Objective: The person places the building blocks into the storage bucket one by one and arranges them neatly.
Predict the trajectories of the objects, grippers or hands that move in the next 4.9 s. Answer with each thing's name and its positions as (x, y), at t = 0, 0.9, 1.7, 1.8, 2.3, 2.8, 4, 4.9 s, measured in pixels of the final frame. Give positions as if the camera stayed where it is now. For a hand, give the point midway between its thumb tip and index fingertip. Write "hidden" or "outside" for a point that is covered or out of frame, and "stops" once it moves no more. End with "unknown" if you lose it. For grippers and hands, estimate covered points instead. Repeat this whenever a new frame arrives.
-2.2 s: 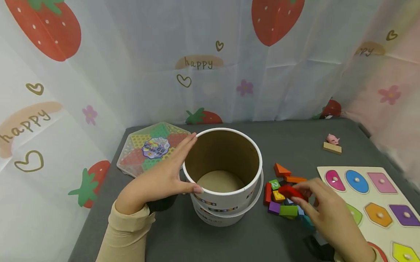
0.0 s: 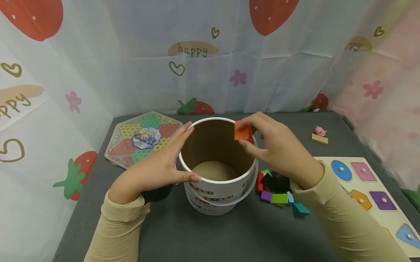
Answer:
orange triangular block: (243, 132) (227, 175) stops
orange rectangular block: (287, 169) (287, 169) (277, 165) (279, 158) (255, 132) (223, 159) (203, 174) (203, 174)
red rectangular block: (260, 182) (260, 182) (260, 182) (260, 182) (260, 182) (260, 182) (269, 146) (227, 177)
right hand: (235, 137) (269, 153) (266, 163) (265, 158) (254, 136) (224, 153) (258, 149) (226, 146)

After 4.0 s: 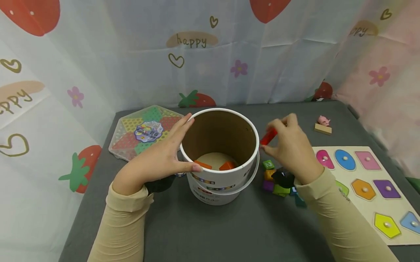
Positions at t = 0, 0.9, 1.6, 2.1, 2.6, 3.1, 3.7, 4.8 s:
red rectangular block: (268, 136) (222, 165) stops
green number cube: (268, 165) (268, 165) (267, 165) (272, 142) (242, 134) (217, 155) stops
yellow number cube: (270, 175) (270, 175) (270, 175) (270, 175) (270, 175) (270, 175) (273, 174) (239, 130)
right hand: (258, 140) (226, 137) (254, 164) (260, 143) (240, 137) (261, 134) (262, 176) (233, 134)

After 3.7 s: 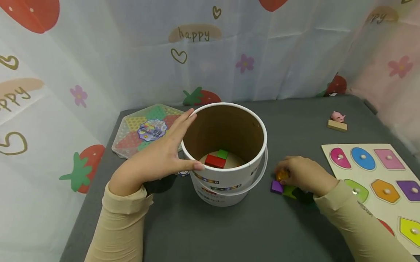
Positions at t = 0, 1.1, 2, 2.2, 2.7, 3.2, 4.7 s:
yellow number cube: (282, 175) (241, 125) hidden hidden hidden hidden hidden
lime green rectangular block: (289, 191) (289, 191) (289, 191) (289, 191) (291, 188) (277, 123) (232, 158)
purple cube: (277, 187) (277, 187) (277, 187) (277, 187) (277, 187) (277, 187) (273, 173)
right hand: (270, 176) (237, 130) (279, 149) (285, 183) (285, 184) (275, 133) (260, 169)

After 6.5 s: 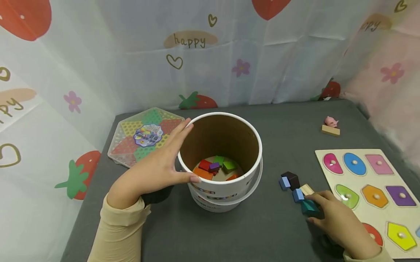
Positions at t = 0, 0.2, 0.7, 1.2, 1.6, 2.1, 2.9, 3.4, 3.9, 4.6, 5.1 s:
teal triangular block: (310, 208) (305, 209) (306, 188) (231, 146) hidden hidden hidden hidden hidden hidden hidden
green block: (323, 200) (323, 200) (323, 200) (323, 200) (323, 200) (323, 200) (318, 207) (294, 189) (231, 143) hidden hidden
right hand: (296, 204) (290, 204) (288, 184) (234, 153) (240, 142) (295, 193) (299, 202) (281, 184) (227, 146) (278, 150) (290, 190)

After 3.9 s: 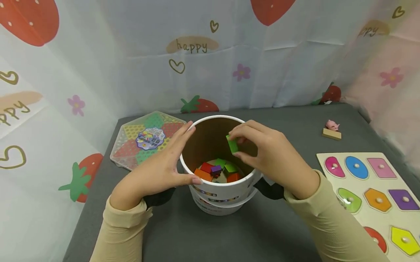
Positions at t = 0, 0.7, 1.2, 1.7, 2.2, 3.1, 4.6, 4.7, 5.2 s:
small plain wooden block: (307, 193) (307, 193) (307, 196) (281, 149) (229, 149) (223, 176) (223, 176) hidden hidden
black block: (291, 180) (291, 180) (291, 180) (291, 180) (292, 181) (295, 182) (214, 168) stops
small light blue block: (295, 198) (295, 198) (295, 198) (295, 198) (295, 198) (295, 198) hidden hidden (299, 206)
right hand: (229, 148) (279, 152) (291, 193) (272, 149) (225, 147) (282, 180) (232, 149) (244, 151) (289, 200)

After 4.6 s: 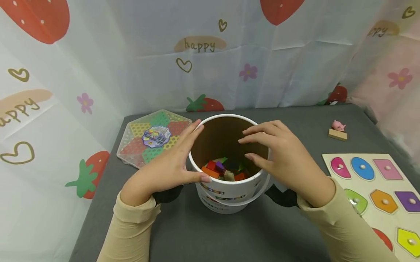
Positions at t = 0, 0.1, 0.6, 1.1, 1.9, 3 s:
small light blue block: hidden hidden (304, 206) (299, 179) (232, 171) hidden
small light blue block: (292, 187) (292, 187) (292, 187) (292, 187) hidden (301, 148)
right hand: (241, 149) (253, 152) (295, 199) (286, 177) (246, 143) (284, 147)

